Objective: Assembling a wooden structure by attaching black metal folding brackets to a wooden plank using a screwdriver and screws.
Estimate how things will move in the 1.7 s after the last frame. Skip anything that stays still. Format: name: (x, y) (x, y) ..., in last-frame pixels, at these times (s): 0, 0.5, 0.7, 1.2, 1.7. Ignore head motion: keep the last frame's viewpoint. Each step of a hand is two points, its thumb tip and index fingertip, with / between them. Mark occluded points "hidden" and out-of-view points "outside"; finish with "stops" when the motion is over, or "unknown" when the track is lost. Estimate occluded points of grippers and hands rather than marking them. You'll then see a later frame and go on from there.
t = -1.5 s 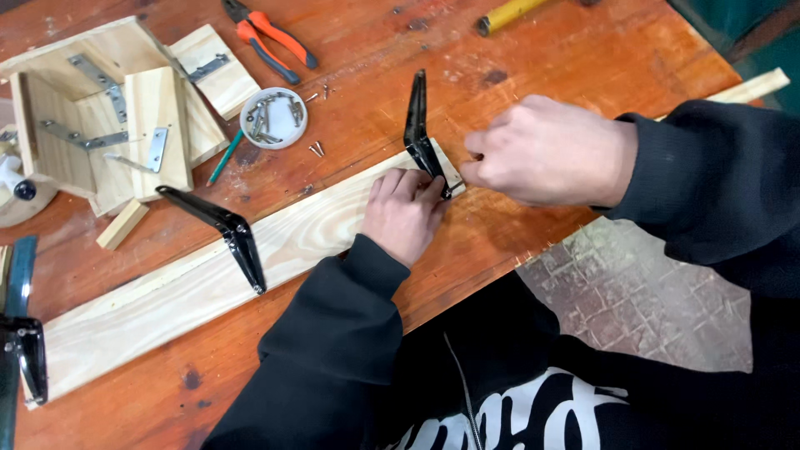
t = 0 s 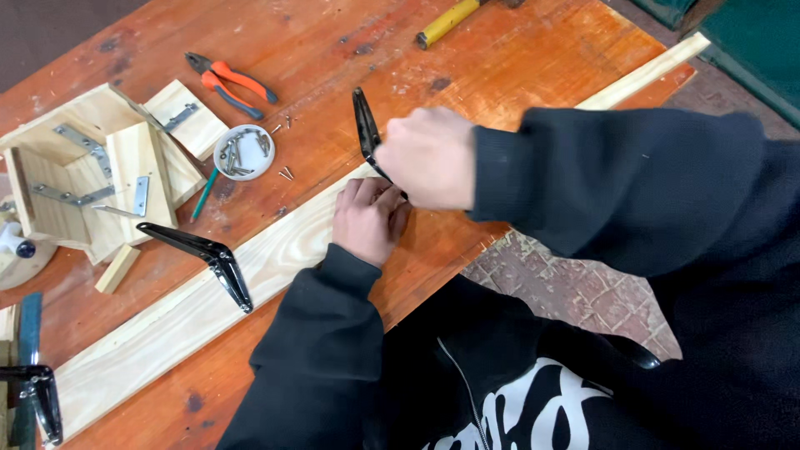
left hand: (403, 205)/(396, 195) (401, 210)/(385, 190) (398, 210)/(383, 186) (390, 216)/(368, 190) (388, 216)/(371, 193)
right hand: (412, 175)/(411, 170) (446, 152)/(452, 140) (447, 160)/(454, 144) (308, 165)/(319, 163) (297, 173)/(304, 163)

